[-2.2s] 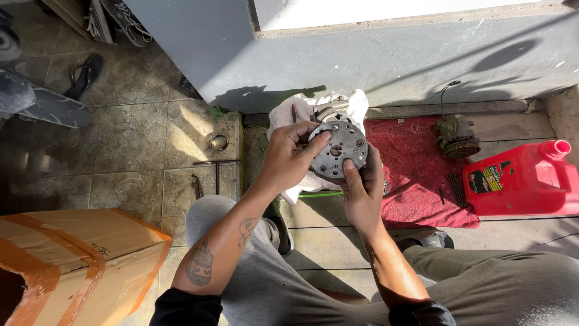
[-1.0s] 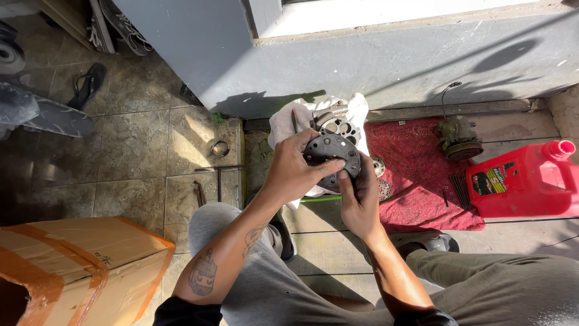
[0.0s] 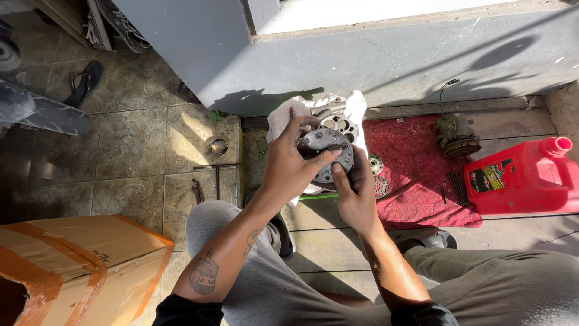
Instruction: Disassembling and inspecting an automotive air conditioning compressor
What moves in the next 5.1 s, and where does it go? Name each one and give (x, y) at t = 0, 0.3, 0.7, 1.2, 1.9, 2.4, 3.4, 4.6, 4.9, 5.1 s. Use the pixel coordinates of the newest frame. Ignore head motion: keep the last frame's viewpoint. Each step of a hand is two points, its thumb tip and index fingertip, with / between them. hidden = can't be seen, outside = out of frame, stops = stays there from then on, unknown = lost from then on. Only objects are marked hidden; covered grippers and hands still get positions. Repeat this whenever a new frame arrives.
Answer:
round perforated metal valve plate: (327, 155) (328, 157) (333, 156) (329, 157) (330, 163) (328, 163) (337, 145) (364, 146) (360, 148) (356, 151)
small dark piece of sandpaper: (332, 148) (312, 156) (328, 135) (309, 152) (318, 144) (321, 141) (305, 129) (316, 140) (322, 142) (322, 139)
left hand: (338, 155)/(322, 126) (336, 150)/(338, 141) (330, 150)/(344, 141) (336, 148)/(332, 123) (336, 143)/(341, 137) (333, 138)/(341, 133) (314, 130)/(315, 111) (327, 139)/(328, 137) (333, 142)/(336, 127) (330, 140)/(331, 135)
right hand: (340, 163)/(342, 144) (340, 165)/(339, 148) (344, 164)/(344, 145) (338, 168)/(340, 148) (335, 172)/(336, 151) (332, 172)/(333, 152) (338, 163)/(348, 139) (369, 150)/(386, 125) (366, 152)/(381, 126) (363, 156)/(376, 127)

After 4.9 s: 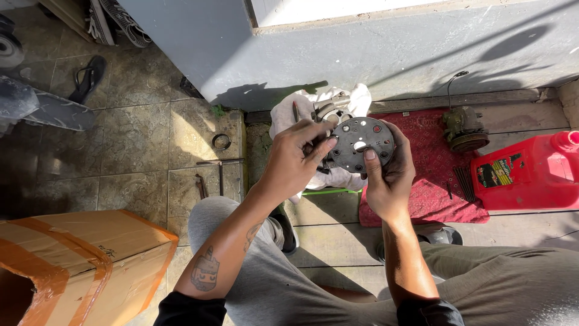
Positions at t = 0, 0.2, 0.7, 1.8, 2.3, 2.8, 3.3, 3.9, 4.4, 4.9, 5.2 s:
round perforated metal valve plate: (361, 145) (357, 147) (354, 151) (348, 162) (347, 164) (342, 157) (347, 146) (349, 160) (348, 144) (363, 138) (364, 137)
small dark piece of sandpaper: (323, 139) (322, 136) (324, 132) (316, 147) (315, 148) (316, 133) hidden hidden hidden (301, 123) (307, 127)
left hand: (333, 139)/(336, 124) (330, 136)/(332, 131) (329, 132)/(328, 138) (327, 146)/(334, 149) (327, 147)/(332, 151) (327, 131)/(331, 137) (323, 130)/(323, 130) (322, 145)/(330, 150) (323, 128)/(325, 141) (307, 123)/(314, 122) (320, 127)/(323, 118)
right hand: (367, 149)/(383, 122) (364, 153)/(377, 124) (361, 155)/(373, 125) (356, 163)/(359, 133) (353, 166)/(355, 137) (353, 156)/(361, 127) (358, 157)/(355, 145) (367, 166)/(360, 142) (352, 161)/(358, 135) (369, 146)/(375, 125) (371, 146)/(378, 124)

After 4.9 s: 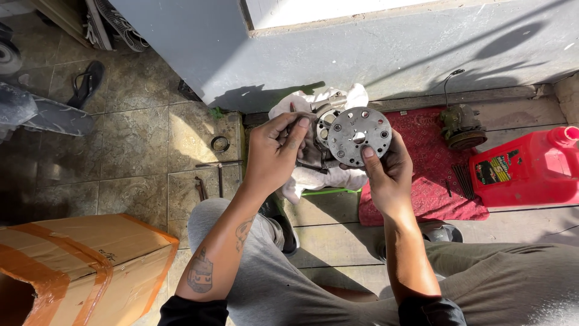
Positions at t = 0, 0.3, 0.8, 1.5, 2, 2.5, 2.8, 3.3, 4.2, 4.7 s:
round perforated metal valve plate: (359, 137) (360, 136) (357, 137) (351, 144) (343, 152) (338, 161) (338, 162) (335, 164) (335, 164) (342, 151)
small dark piece of sandpaper: (297, 123) (303, 128) (309, 129) (316, 137) hidden hidden hidden (320, 141) (317, 142) hidden
left hand: (303, 124)/(310, 122) (315, 127)/(319, 118) (314, 128)/(314, 116) (329, 141)/(330, 133) (337, 141)/(331, 118) (332, 154)/(336, 140) (337, 156)/(338, 138) (331, 142)/(334, 141) (324, 143)/(329, 149) (320, 139)/(325, 130)
right hand: (365, 145)/(371, 123) (367, 145)/(374, 122) (363, 149)/(369, 127) (358, 152)/(365, 126) (352, 161)/(358, 129) (347, 168)/(348, 135) (348, 167)/(349, 135) (345, 168)/(343, 137) (348, 168)/(344, 140) (358, 158)/(360, 129)

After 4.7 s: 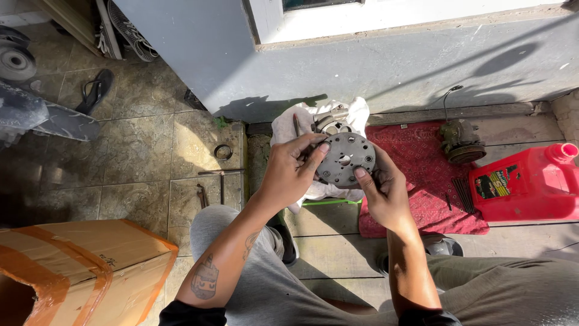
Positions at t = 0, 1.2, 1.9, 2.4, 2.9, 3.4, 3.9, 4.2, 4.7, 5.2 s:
round perforated metal valve plate: (345, 160) (340, 168) (335, 171) (339, 173) (338, 171) (357, 152) (358, 147) (351, 149) (365, 142) (368, 141)
left hand: (323, 148)/(328, 140) (337, 160)/(331, 157) (346, 158)/(334, 159) (322, 156)/(335, 156) (323, 146)/(333, 146) (329, 150)/(337, 143) (327, 153)/(335, 150) (319, 141)/(325, 149) (323, 139)/(324, 135) (333, 149)/(334, 142)
right hand: (360, 167)/(362, 139) (353, 176)/(354, 148) (351, 180)/(350, 153) (354, 178)/(352, 152) (353, 168)/(355, 145) (376, 154)/(382, 138) (369, 160)/(370, 147) (361, 165)/(362, 151) (374, 156)/(373, 146) (378, 156)/(378, 145)

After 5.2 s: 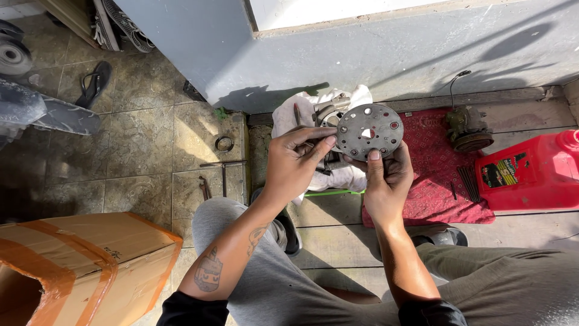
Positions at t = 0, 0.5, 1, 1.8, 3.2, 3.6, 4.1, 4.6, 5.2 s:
round perforated metal valve plate: (369, 133) (351, 142) (349, 149) (348, 161) (339, 153) (343, 173) (343, 178) (341, 159) (345, 177)
small dark piece of sandpaper: (325, 139) (316, 134) (316, 137) (321, 143) hidden (322, 152) (319, 161) (321, 138) (324, 159)
left hand: (333, 142)/(334, 134) (323, 134)/(320, 134) (324, 140)/(323, 133) (327, 146)/(329, 152) (326, 139)/(336, 131) (328, 152)/(326, 164) (327, 163)/(332, 165) (329, 144)/(331, 148) (328, 158)/(331, 170)
right hand: (380, 149)/(379, 137) (363, 159)/(362, 145) (362, 160)/(361, 143) (363, 175)/(358, 147) (350, 158)/(344, 147) (354, 176)/(350, 168) (349, 184)/(345, 175) (346, 161)/(347, 154) (348, 180)/(348, 167)

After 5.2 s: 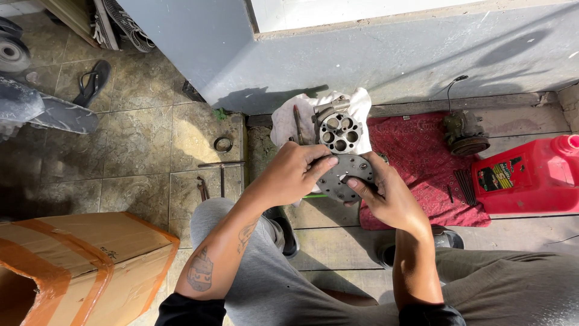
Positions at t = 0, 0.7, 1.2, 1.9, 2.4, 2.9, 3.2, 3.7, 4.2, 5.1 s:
round perforated metal valve plate: (345, 177) (347, 183) (343, 184) (355, 154) (356, 141) (362, 140) (362, 137) (363, 136) (352, 145) (334, 129)
small dark piece of sandpaper: (324, 159) (324, 166) (330, 166) (298, 121) (309, 122) (296, 115) (290, 115) (279, 114) hidden hidden
left hand: (328, 159)/(331, 170) (332, 167)/(329, 186) (342, 166)/(327, 185) (304, 123)/(318, 117) (308, 125)/(310, 110) (296, 117)/(295, 109) (293, 115)/(292, 113) (282, 119)/(281, 117) (342, 129)/(349, 119) (316, 120)/(316, 115)
right hand: (348, 181)/(348, 168) (349, 186)/(345, 174) (346, 189)/(341, 174) (359, 151)/(359, 141) (359, 146)/(359, 136) (363, 142)/(361, 150) (360, 137)/(364, 141) (359, 141)/(363, 149) (358, 143)/(359, 154) (338, 162)/(353, 104)

